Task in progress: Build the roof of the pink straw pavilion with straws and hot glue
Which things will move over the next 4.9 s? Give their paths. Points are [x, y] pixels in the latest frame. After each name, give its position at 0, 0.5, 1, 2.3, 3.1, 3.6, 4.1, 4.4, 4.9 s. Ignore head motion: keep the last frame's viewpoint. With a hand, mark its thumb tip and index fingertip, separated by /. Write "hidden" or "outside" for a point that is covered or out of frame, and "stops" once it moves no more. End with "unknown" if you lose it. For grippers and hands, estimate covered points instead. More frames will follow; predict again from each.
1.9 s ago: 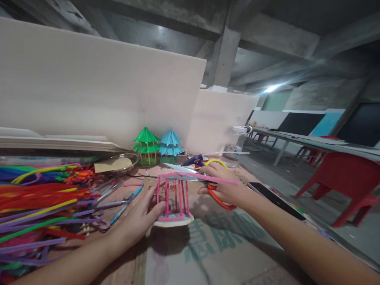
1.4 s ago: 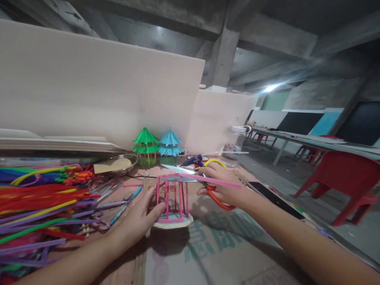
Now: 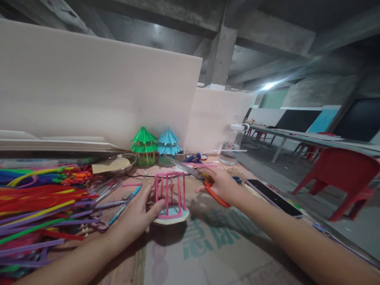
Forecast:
red and yellow handled scissors: [205, 180] [211, 191] [206, 202] [208, 205] stops
left hand: [165, 199]/[164, 181] [169, 210]/[167, 180] unknown
right hand: [191, 188]/[194, 175] [204, 196]/[201, 185] [202, 202]/[196, 194] [196, 187]/[198, 191] stops

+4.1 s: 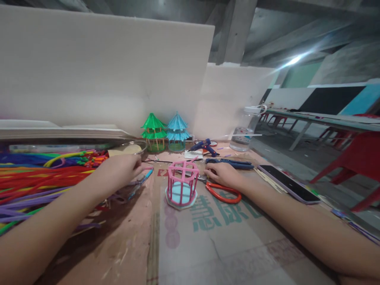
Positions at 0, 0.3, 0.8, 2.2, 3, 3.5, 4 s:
blue hot glue gun: [202, 146] [202, 146] [202, 146] [201, 145] [212, 135] [224, 126] [220, 132]
left hand: [146, 169]/[138, 174] [130, 155]/[126, 161] unknown
right hand: [205, 171]/[207, 176] [205, 171]/[207, 177] [205, 171]/[206, 176] [199, 151]/[202, 149] [201, 142]/[200, 144] [213, 137]/[214, 137] [210, 137]/[212, 150]

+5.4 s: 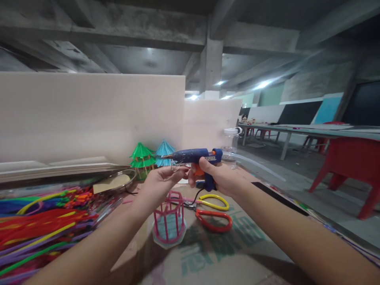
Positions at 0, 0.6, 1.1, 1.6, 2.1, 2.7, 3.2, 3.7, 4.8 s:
blue hot glue gun: [197, 158] [195, 160] [192, 163] [193, 164] [189, 171] [194, 168] [201, 155] [196, 164] [201, 158]
left hand: [189, 171]/[189, 171] [182, 173]/[178, 168] [188, 182]/[186, 178] [165, 165]/[167, 169] [170, 181]/[168, 186] [163, 175]/[159, 184] [122, 244]/[126, 231] [163, 236]/[170, 201] unknown
right hand: [202, 159]/[192, 176] [199, 161]/[191, 178] [197, 165]/[188, 183] [200, 165]/[188, 180] [196, 173]/[185, 189] [203, 169]/[191, 186] [202, 156]/[196, 168] [193, 167]/[189, 181] [193, 158]/[198, 175]

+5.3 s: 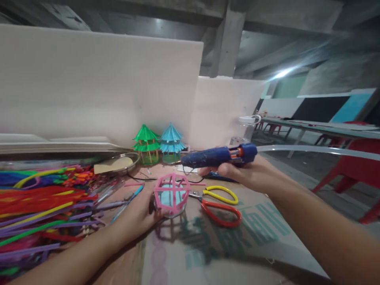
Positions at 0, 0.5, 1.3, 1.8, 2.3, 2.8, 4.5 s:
blue hot glue gun: [217, 157] [203, 173] [201, 175] [202, 175] [201, 173] [202, 173] [203, 171]
right hand: [206, 168]/[207, 175] [191, 187]/[199, 180] [192, 188]/[190, 180] [193, 187]/[192, 180] [195, 187]/[191, 179] [193, 186]/[195, 180] [196, 181]/[200, 173]

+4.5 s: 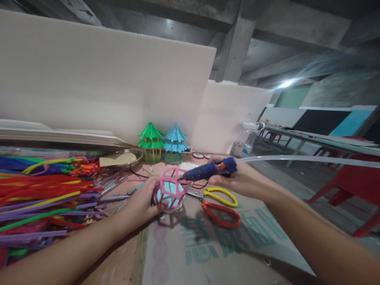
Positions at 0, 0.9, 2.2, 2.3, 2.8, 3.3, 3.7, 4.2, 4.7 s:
pink straw pavilion frame: [171, 190] [172, 191] [177, 201] [177, 202] [177, 201] [177, 198] [179, 193] [179, 192] [174, 189]
blue hot glue gun: [210, 169] [210, 164] [201, 150] [200, 151] [199, 157] stops
pink straw piece: hidden hidden [192, 183] [192, 183] [192, 183] [190, 182] [198, 153] [191, 149] [268, 96]
left hand: [169, 200]/[170, 182] [167, 199]/[168, 185] [172, 218]/[173, 199] [172, 218]/[173, 199] [171, 218]/[174, 195] [170, 208]/[172, 186] [171, 206]/[172, 182] [170, 205]/[171, 181] [169, 202]/[169, 182]
right hand: [201, 180]/[203, 173] [200, 180]/[203, 176] [199, 158]/[201, 157] [197, 158]/[198, 159] [206, 167]/[208, 168] [193, 184]/[191, 184] [209, 162]/[209, 166] [216, 162]/[210, 162] [261, 128]/[264, 130]

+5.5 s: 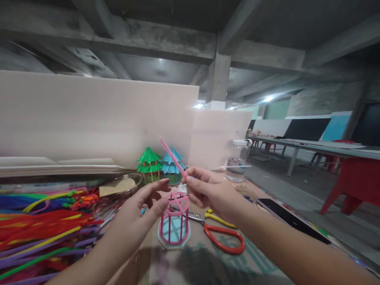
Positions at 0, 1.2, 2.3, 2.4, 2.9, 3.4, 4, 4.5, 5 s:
pink straw piece: [173, 158] [202, 147] [173, 202] [173, 201] [179, 196] [178, 200] [175, 205] [175, 205] [179, 207]
right hand: [185, 176]/[187, 181] [209, 167]/[212, 167] [187, 201]/[182, 206] [187, 201]/[180, 206] [195, 196]/[192, 202] [192, 202]/[186, 204] [192, 209]/[183, 211] [190, 211]/[182, 214] [193, 207]/[193, 206]

